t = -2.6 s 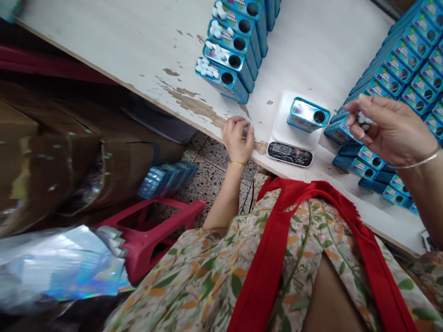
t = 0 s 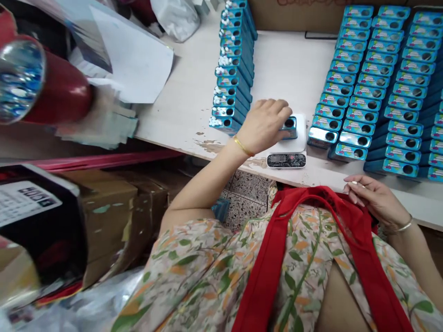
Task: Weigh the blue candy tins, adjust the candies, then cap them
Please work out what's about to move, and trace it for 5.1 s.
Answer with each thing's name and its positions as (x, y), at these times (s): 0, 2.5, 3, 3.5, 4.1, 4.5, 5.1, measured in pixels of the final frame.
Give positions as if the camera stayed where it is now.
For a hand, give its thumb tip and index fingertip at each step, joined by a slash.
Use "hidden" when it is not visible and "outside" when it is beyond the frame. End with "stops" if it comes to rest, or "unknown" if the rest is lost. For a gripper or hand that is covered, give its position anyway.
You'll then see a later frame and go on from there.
handful of white candies: hidden hidden hidden outside (296, 112) (293, 108) (304, 114)
left hand: (293, 132)/(291, 120) (256, 154)/(256, 154) (256, 155)/(255, 154) (257, 154)/(256, 154) (257, 151)/(257, 151) stops

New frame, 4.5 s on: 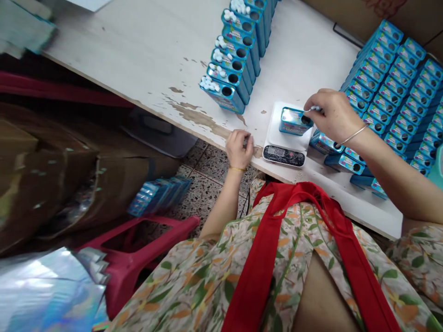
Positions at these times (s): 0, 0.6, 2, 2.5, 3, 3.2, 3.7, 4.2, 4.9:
blue candy tin: (296, 121) (296, 121) (296, 121) (297, 123) (307, 161) (308, 155) (304, 143) (319, 164) (330, 158)
handful of white candies: (315, 109) (324, 118) (325, 187) (325, 194) (312, 175) (313, 177) (318, 187) (322, 193) (319, 185)
left hand: (251, 137)/(251, 138) (251, 137)/(251, 138) (255, 130)/(251, 126) (298, 138)/(299, 112) (304, 166)/(311, 158) (305, 170)/(315, 165) (304, 155)/(307, 138) (308, 162)/(323, 158) (319, 161)/(331, 151)
right hand: (302, 114)/(304, 115) (322, 116)/(324, 118) (325, 183)/(322, 182) (326, 185)/(320, 184) (315, 165)/(310, 168) (316, 167)/(312, 168) (315, 179)/(312, 176) (320, 181)/(315, 181) (318, 178)/(313, 177)

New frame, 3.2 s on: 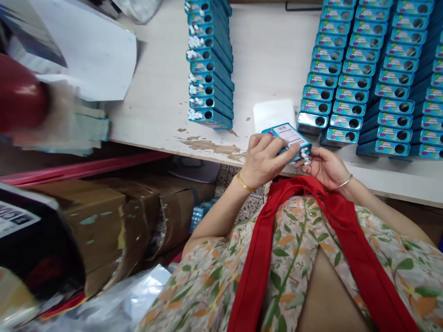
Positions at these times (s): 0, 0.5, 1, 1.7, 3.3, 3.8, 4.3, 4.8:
blue candy tin: (287, 141) (278, 131) (309, 147) (321, 137) (313, 136) stops
handful of white candies: (306, 160) (317, 170) (325, 174) (321, 168) (310, 170) (311, 168) (291, 168) (289, 163)
left hand: (290, 157)/(298, 148) (284, 142)/(281, 125) (299, 149)/(311, 139) (312, 143)/(320, 128) unknown
right hand: (307, 150)/(300, 152) (310, 162)/(307, 160) (319, 163)/(316, 164) (317, 160)/(313, 161) (308, 159)/(303, 162) (309, 158)/(305, 161) (285, 158)/(290, 156) (272, 144)/(280, 144)

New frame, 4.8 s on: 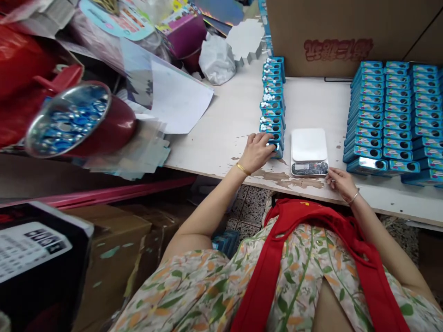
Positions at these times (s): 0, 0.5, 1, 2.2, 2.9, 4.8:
blue candy tin: (273, 148) (309, 134) (312, 133) (310, 133) (317, 135) (311, 135)
handful of white candies: (342, 188) (339, 184) (337, 180) hidden hidden hidden
left hand: (275, 153)/(274, 151) (312, 137)/(309, 137) (303, 125)/(300, 118) (302, 137)/(303, 129) (314, 132)/(315, 134) unknown
right hand: (326, 170)/(326, 171) (330, 171)/(329, 176) (336, 175)/(334, 175) (313, 126)/(312, 125) (320, 132)/(314, 128) unknown

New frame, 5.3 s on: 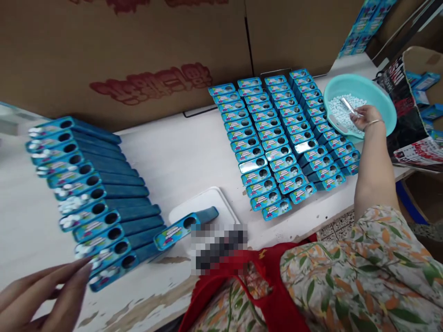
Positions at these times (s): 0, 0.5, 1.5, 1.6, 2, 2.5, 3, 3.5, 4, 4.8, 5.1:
blue candy tin: (182, 230) (182, 230) (182, 230) (182, 230) (182, 230) (186, 183) (195, 105) stops
blue candy tin: (118, 270) (118, 270) (118, 270) (118, 270) (118, 270) (118, 270) (126, 265) (133, 260) (179, 226) stops

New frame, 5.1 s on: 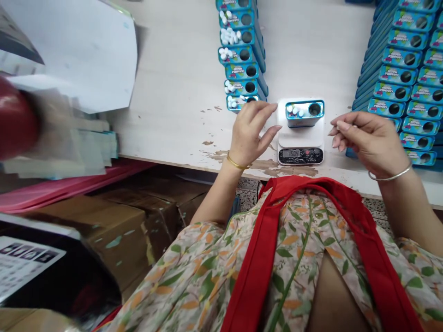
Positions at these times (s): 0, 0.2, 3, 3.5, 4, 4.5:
left hand: (280, 129)/(277, 108) (285, 129)/(284, 106) (267, 100)/(272, 69) (269, 99)/(275, 80) (258, 106)/(262, 105) (264, 126)/(268, 125)
right hand: (334, 125)/(332, 128) (326, 119)/(325, 121) outside outside unknown

